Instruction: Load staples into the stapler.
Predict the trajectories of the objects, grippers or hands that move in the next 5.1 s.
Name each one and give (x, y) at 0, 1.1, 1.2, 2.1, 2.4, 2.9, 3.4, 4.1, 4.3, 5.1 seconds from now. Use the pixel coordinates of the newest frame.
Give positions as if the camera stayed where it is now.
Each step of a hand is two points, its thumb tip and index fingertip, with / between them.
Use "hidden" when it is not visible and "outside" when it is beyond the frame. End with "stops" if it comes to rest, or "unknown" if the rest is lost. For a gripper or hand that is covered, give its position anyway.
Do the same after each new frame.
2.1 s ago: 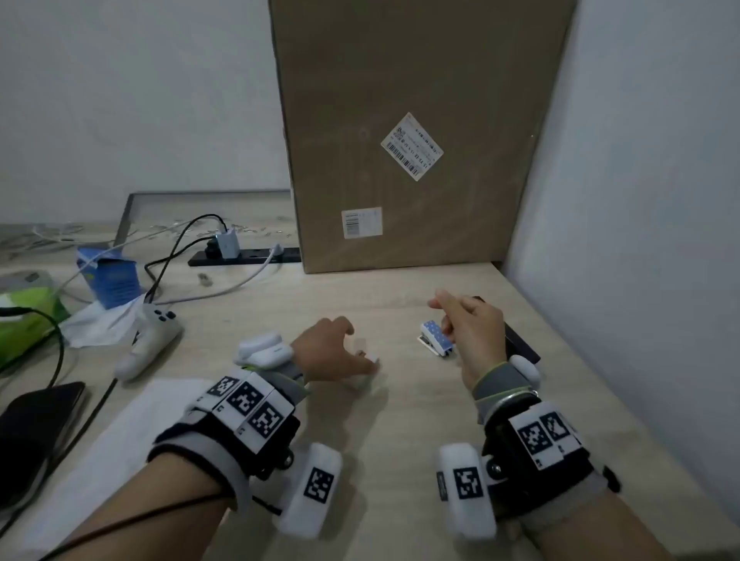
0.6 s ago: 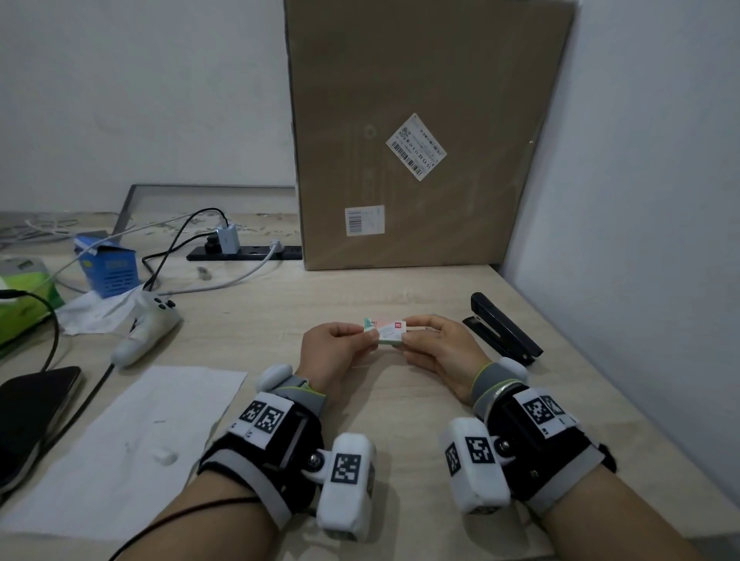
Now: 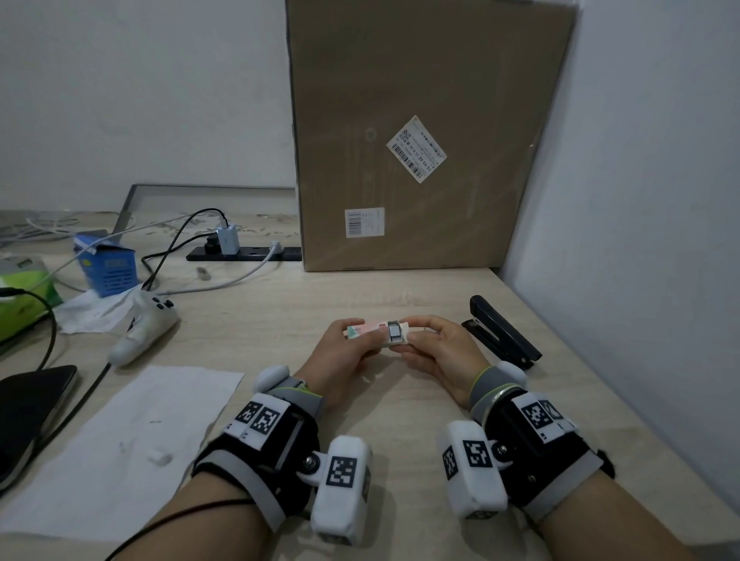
small staple box: (375, 333) (375, 335) (371, 332) (373, 336) (373, 337) (353, 325) (370, 325) (383, 326) (396, 324) (359, 338)
longer staple strip: hidden hidden hidden (392, 344) (396, 345) (411, 337) (416, 358) stops
left hand: (389, 326)/(373, 327) (385, 332)/(372, 319) (378, 328)/(366, 320) (382, 333)/(368, 317) (383, 336)/(370, 317) (360, 321)/(345, 312) (375, 321)/(364, 310) (392, 317)/(384, 306) (371, 299)/(415, 313) (347, 328)/(349, 334)
right hand: (409, 336)/(399, 322) (400, 345)/(404, 341) (404, 336)/(407, 335) (398, 339)/(394, 333) (401, 341)/(400, 340) (421, 329)/(421, 332) (415, 319)/(399, 309) (404, 321)/(395, 311) (384, 341)/(394, 301) (430, 326)/(439, 309)

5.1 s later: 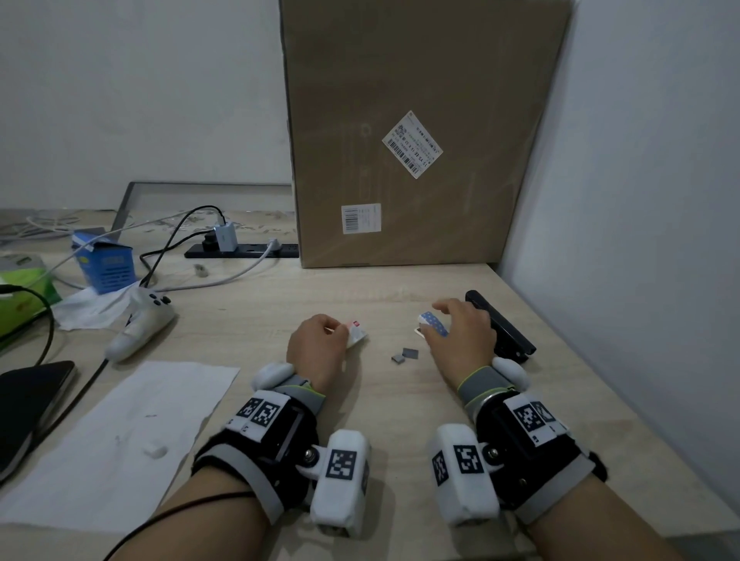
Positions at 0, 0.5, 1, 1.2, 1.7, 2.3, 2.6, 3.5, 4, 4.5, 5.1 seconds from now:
blue and white mini stapler: (431, 324) (409, 316) (392, 328) (391, 328) (399, 326) (378, 305) (376, 306) (397, 322) (399, 323) (394, 331) (398, 310)
short staple strip: (398, 359) (398, 359) (398, 359) (398, 359) (398, 359) (398, 359) (396, 354) (396, 320) (395, 322) hidden hidden
left hand: (342, 323)/(344, 329) (368, 323)/(365, 300) (388, 335)/(383, 331) (390, 338)/(385, 333) (387, 335)/(384, 331) (357, 305)/(362, 303) (356, 306)/(362, 305) (387, 326)/(395, 317) (389, 329)/(397, 319) (389, 327)/(399, 323) (370, 310)/(382, 309)
right hand: (425, 320)/(434, 304) (416, 326)/(413, 312) (384, 333)/(394, 322) (388, 330)/(398, 323) (424, 305)/(415, 305) (408, 325)/(407, 323) (394, 355)/(390, 347) (395, 322)/(396, 318) (396, 323)/(395, 319) (389, 328)/(391, 324) (427, 297)/(431, 279)

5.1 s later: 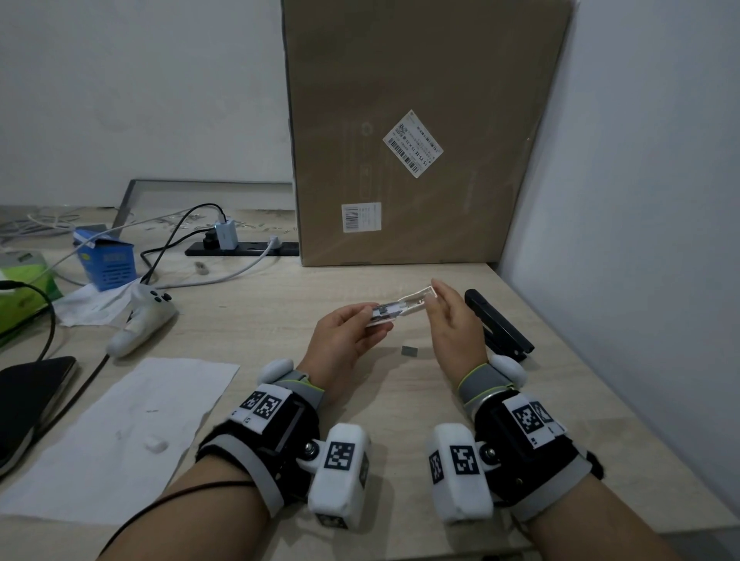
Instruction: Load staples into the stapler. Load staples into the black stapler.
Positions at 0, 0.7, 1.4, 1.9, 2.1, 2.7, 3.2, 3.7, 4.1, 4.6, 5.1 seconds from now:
blue and white mini stapler: (398, 308) (377, 324) (411, 310) (427, 330) (428, 337) stops
black stapler: (499, 324) (499, 324) (499, 324) (499, 324) (490, 316) (433, 298) (401, 316) (420, 322) (440, 313) (429, 295) (414, 291)
left hand: (370, 307)/(382, 307) (370, 315)/(388, 323) (357, 301)/(364, 309) (349, 311)/(360, 312) (349, 312)/(360, 312) (382, 313)/(369, 291) (390, 323)/(383, 321) (390, 327)/(377, 326) (384, 323)/(370, 322) (377, 316)/(385, 300) (370, 312)/(376, 299)
right hand: (427, 295)/(431, 277) (399, 318)/(388, 300) (409, 318)/(420, 316) (422, 325)/(443, 323) (478, 305)/(498, 294) (444, 298)/(440, 286) (400, 323)/(399, 292) (427, 294)/(433, 284) (493, 279)/(475, 288) (486, 283)/(461, 293) (403, 352)/(403, 338)

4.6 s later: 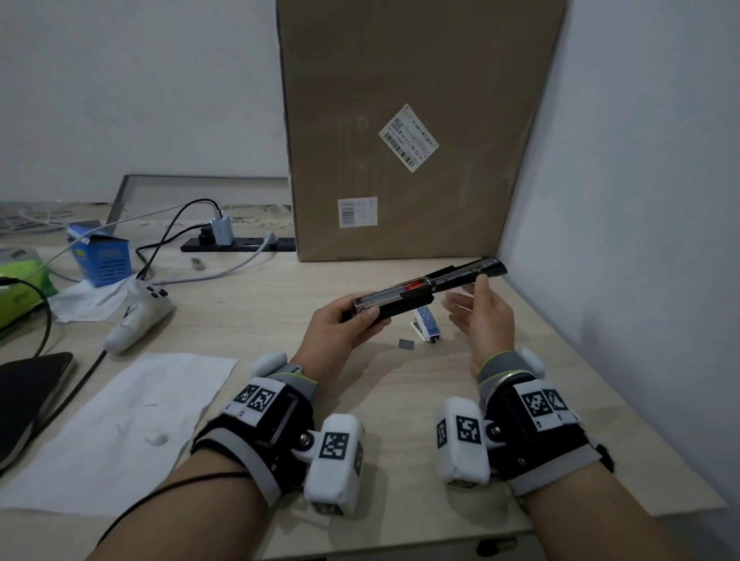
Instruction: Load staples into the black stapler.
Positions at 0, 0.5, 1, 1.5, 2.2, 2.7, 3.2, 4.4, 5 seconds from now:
black stapler: (425, 288) (411, 284) (405, 290) (410, 311) (421, 324) (424, 328) (424, 335) (433, 306) (400, 318)
longer staple strip: (406, 344) (406, 344) (419, 316) (433, 288) (405, 299) (396, 319) (396, 326) hidden hidden
left hand: (374, 309)/(382, 294) (367, 306)/(373, 293) (364, 307)/(369, 296) (379, 319)/(386, 310) (390, 327)/(398, 316) (392, 332)/(402, 320) (396, 339)/(406, 328) (384, 320)/(394, 309) (374, 289)/(397, 306)
right hand: (482, 276)/(457, 287) (400, 345)/(400, 332) (404, 311)/(402, 310) (437, 287)/(431, 279) (409, 303)/(406, 295) (400, 319)/(396, 312) (398, 328)/(397, 322) (461, 275)/(453, 265) (405, 316)/(406, 294)

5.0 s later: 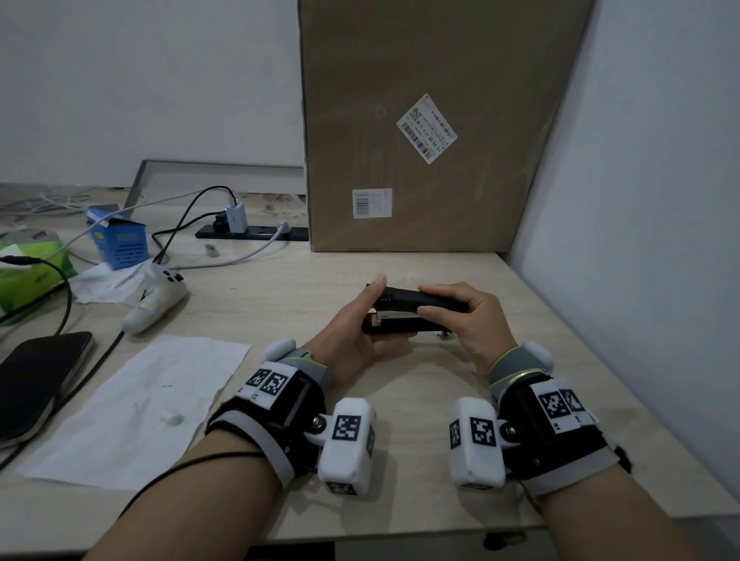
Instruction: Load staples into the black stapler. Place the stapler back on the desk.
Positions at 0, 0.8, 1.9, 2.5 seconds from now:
blue and white mini stapler: (443, 333) (443, 333) (443, 333) (440, 316)
black stapler: (414, 310) (403, 313) (516, 300) (517, 308)
left hand: (388, 280)/(411, 298) (376, 276)/(394, 304) (356, 323)/(356, 302) (371, 335)/(359, 299)
right hand: (419, 308)/(420, 286) (418, 312)/(415, 299) (507, 310)/(534, 315) (435, 332)/(435, 297)

